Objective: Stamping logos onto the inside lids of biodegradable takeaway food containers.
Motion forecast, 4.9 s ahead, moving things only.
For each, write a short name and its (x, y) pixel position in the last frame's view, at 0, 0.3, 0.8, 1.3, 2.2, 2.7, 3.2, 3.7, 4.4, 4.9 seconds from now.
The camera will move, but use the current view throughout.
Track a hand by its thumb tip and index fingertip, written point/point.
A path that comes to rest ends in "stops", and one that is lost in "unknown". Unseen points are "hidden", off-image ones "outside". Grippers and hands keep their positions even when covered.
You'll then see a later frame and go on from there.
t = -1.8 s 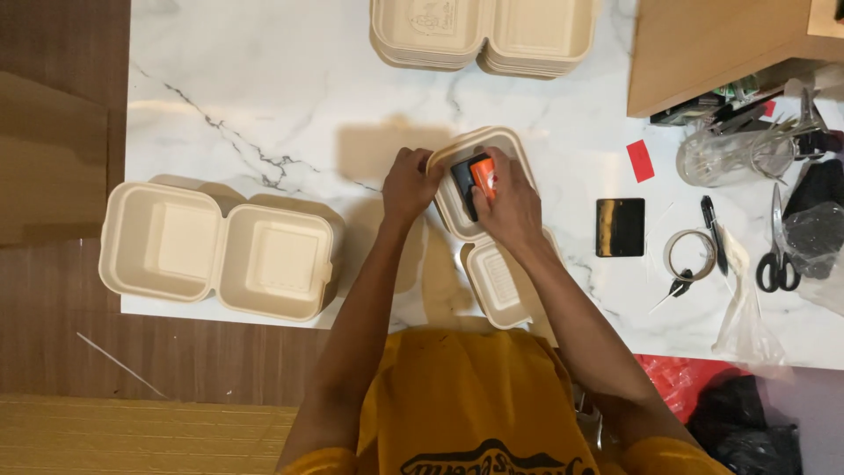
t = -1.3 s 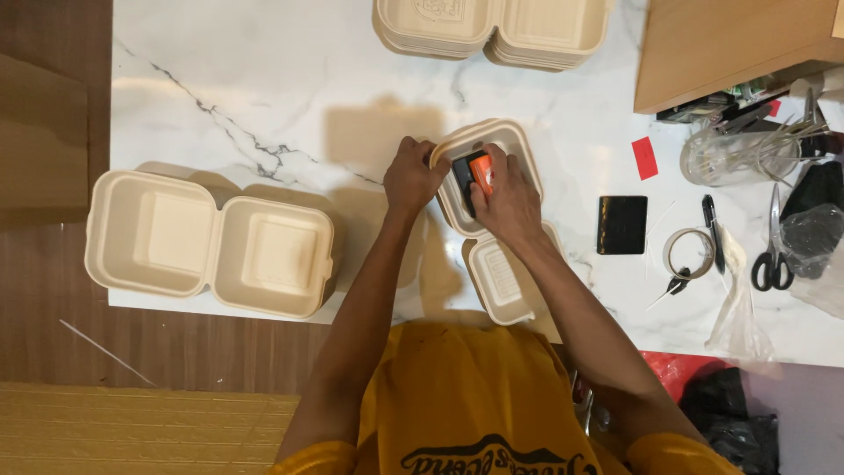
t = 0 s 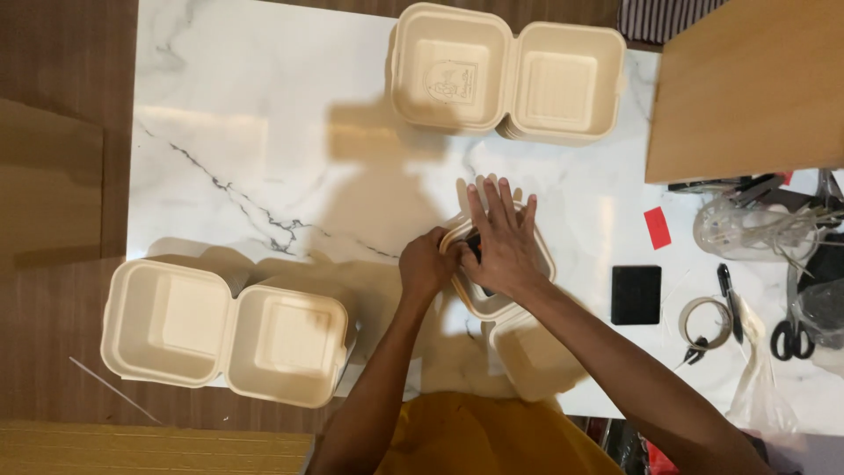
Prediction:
orange and black stamp: (476, 251) (472, 247) (472, 242) (524, 242) (666, 287) (665, 297) (632, 377) stops
beige clamshell container: (512, 303) (512, 305) (513, 303) (513, 306) (538, 53) (535, 78) (496, 223) stops
beige clamshell container: (228, 334) (228, 334) (228, 334) (228, 334) (228, 334) (228, 334) (228, 334) (228, 334) (228, 334) (213, 359)
left hand: (464, 246)/(452, 240) (461, 244)/(452, 240) (458, 233)/(447, 237) (446, 230)/(444, 233) (412, 55)/(421, 77) (475, 136)/(474, 91) (441, 359)/(438, 338) (368, 470)/(366, 455) (332, 341)/(328, 356) (314, 360)/(304, 365)
right hand: (464, 252)/(476, 187) (468, 249)/(470, 188) (474, 248)/(472, 186) (534, 223)/(569, 189) (660, 280)/(710, 244) (666, 286)/(720, 263) (462, 363)/(457, 340) (450, 392)/(434, 372) (480, 406)/(473, 383) (376, 398)/(361, 381)

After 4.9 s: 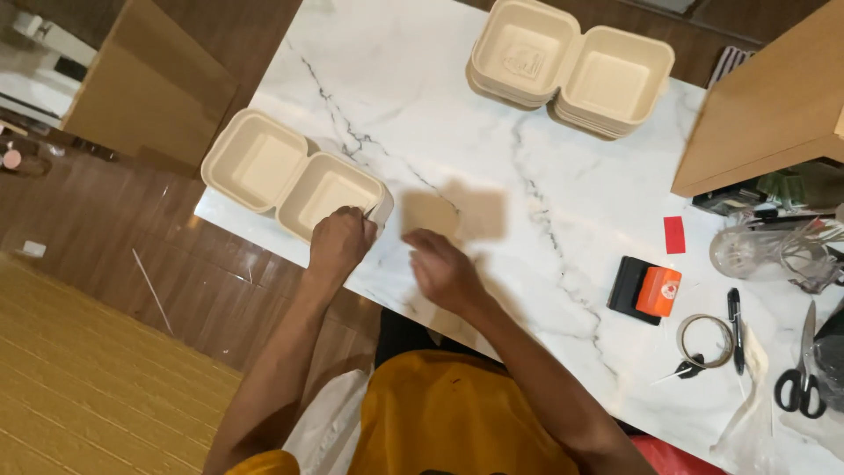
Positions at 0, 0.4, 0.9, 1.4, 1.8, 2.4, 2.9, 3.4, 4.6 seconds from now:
orange and black stamp: (649, 290) (649, 290) (649, 290) (649, 290) (649, 290) (720, 288) (549, 222) (550, 220) (558, 191)
beige clamshell container: (295, 181) (275, 169) (270, 160) (296, 136) (510, 200) (578, 270) (556, 278) (551, 281) (582, 265)
left hand: (368, 221)/(358, 226) (269, 168)/(275, 184) (257, 170)/(268, 178) (215, 173)/(236, 188) (528, 280)/(528, 270) (568, 250)/(567, 234) (518, 210)/(514, 205) (523, 214)/(515, 204) (543, 184)/(526, 192)
right hand: (414, 260)/(407, 237) (352, 240)/(341, 226) (321, 239)/(302, 212) (341, 228)/(326, 187) (585, 294)/(582, 279) (700, 287)/(740, 271) (544, 232)/(563, 202) (547, 204)/(562, 182) (528, 206)/(546, 168)

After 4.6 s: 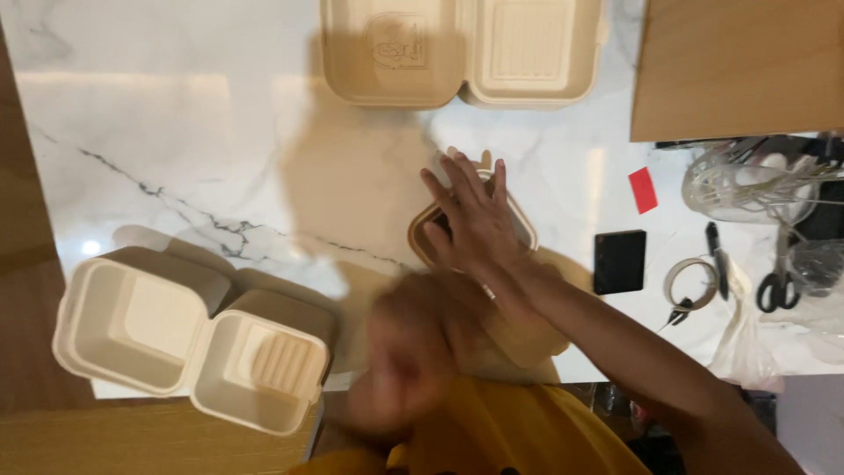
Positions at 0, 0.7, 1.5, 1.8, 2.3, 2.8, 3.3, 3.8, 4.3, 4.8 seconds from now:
orange and black stamp: (448, 227) (465, 272) (514, 334) (725, 372) (692, 400) outside stops
beige clamshell container: (498, 274) (498, 274) (500, 313) (503, 288) (488, 86) (464, 95) (480, 179) stops
beige clamshell container: (195, 348) (195, 348) (195, 348) (195, 348) (195, 348) (195, 348) (195, 348) (195, 348) (172, 360) (138, 379)
left hand: (424, 243)/(409, 249) (404, 284)/(409, 301) (437, 275)/(423, 294) (449, 264)/(443, 273) (404, 108)/(427, 129) (425, 123)/(416, 124) (426, 264)/(423, 251) (314, 406)/(292, 392) (287, 411)/(286, 399) (164, 454)/(163, 456)
right hand: (426, 228)/(430, 174) (454, 222)/(448, 176) (528, 190)/(545, 134) (708, 239)/(736, 216) (631, 263)/(666, 248) (633, 266)/(676, 249) (565, 277)/(581, 251) (468, 291)/(469, 269) (358, 394)/(338, 379) (320, 412)/(288, 396)

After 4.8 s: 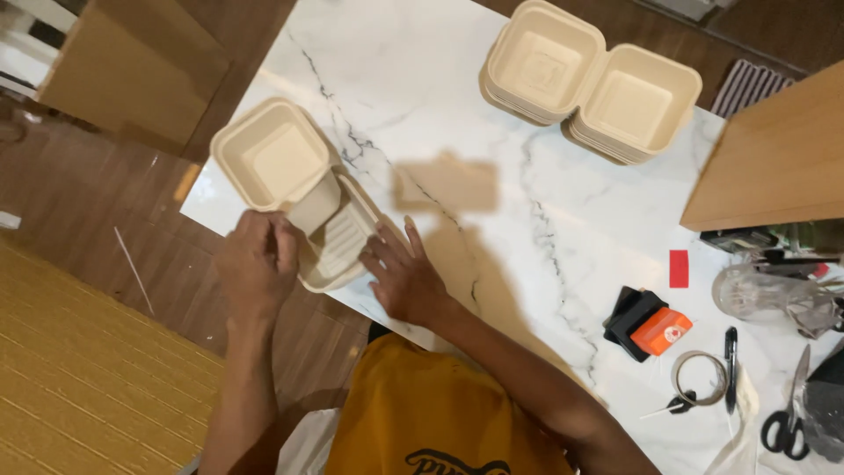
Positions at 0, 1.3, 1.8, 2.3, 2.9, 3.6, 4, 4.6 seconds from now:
orange and black stamp: (653, 327) (653, 327) (653, 327) (653, 327) (653, 327) (609, 240) (531, 229) (529, 229)
beige clamshell container: (283, 181) (253, 159) (257, 163) (179, 90) (517, 218) (542, 279) (527, 287) (531, 291)
left hand: (285, 223)/(282, 225) (211, 156)/(222, 156) (199, 153)/(219, 158) (33, 136)/(63, 154) (525, 313)/(524, 306) (486, 244)/(478, 213) (492, 217)/(498, 204) (497, 223)/(499, 212)
right hand: (374, 286)/(362, 256) (309, 227)/(293, 184) (313, 228)/(295, 188) (319, 234)/(288, 188) (634, 288)/(639, 278) (581, 263)/(606, 231) (520, 247)/(533, 215) (517, 240)/(536, 213)

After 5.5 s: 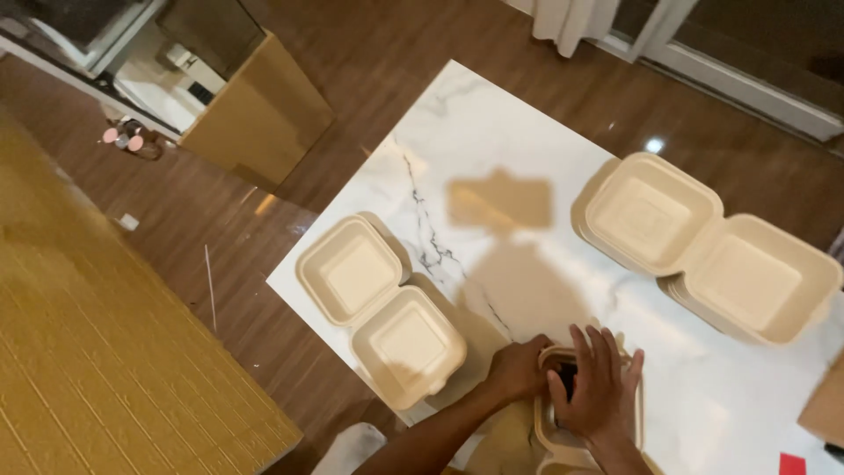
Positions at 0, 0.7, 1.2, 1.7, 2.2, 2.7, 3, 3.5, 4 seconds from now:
orange and black stamp: (570, 380) (585, 358) (605, 373) outside outside outside outside stops
beige clamshell container: (587, 438) (620, 412) (642, 440) outside outside (824, 326) (782, 318) (740, 280) (713, 407)
left hand: (557, 369)/(552, 350) (564, 362)/(556, 347) (554, 366)/(542, 371) (545, 361)/(544, 374) (642, 227)/(653, 243) (648, 230)/(640, 241) (647, 262)/(650, 236) (653, 256)/(653, 232) (483, 408)/(472, 371)
right hand: (549, 372)/(572, 329) (573, 376)/(587, 318) (584, 363)/(605, 308) outside outside outside outside/(810, 461) (699, 359)/(739, 330) (607, 351)/(645, 320)

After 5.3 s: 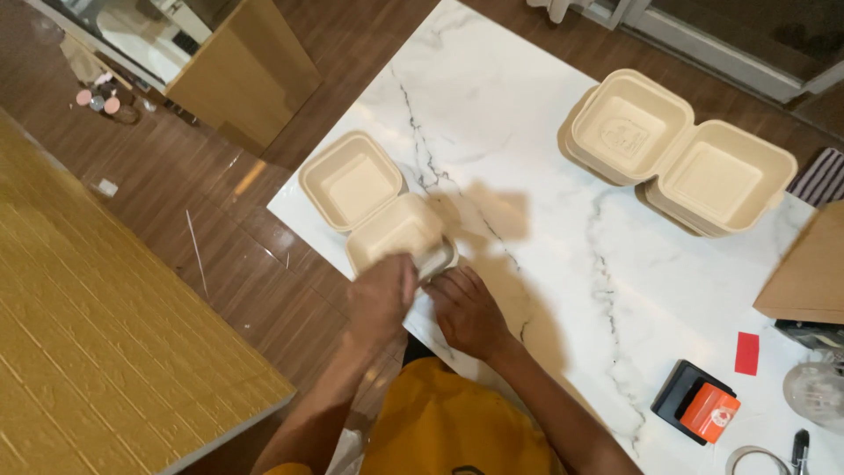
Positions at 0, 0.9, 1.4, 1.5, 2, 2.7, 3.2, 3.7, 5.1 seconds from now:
orange and black stamp: (702, 406) (702, 406) (702, 406) (702, 406) (702, 406) (776, 410) (631, 292) (621, 294) (562, 288)
beige clamshell container: (373, 211) (379, 210) (401, 199) (430, 212) (560, 279) (602, 339) (589, 356) (589, 360) (586, 339)
left hand: (409, 265)/(406, 265) (371, 220)/(377, 223) (351, 219)/(362, 220) (354, 211)/(365, 211) (576, 364)/(591, 344) (567, 272)/(564, 242) (563, 287)/(563, 260) (570, 287)/(568, 273) (555, 297)/(549, 288)
right hand: (443, 304)/(425, 284) (409, 277)/(397, 249) (400, 266)/(391, 238) (399, 262)/(393, 232) (617, 392)/(608, 370) (735, 428)/(773, 437) (602, 317)/(638, 279) (593, 322)/(625, 283) (550, 297)/(568, 251)

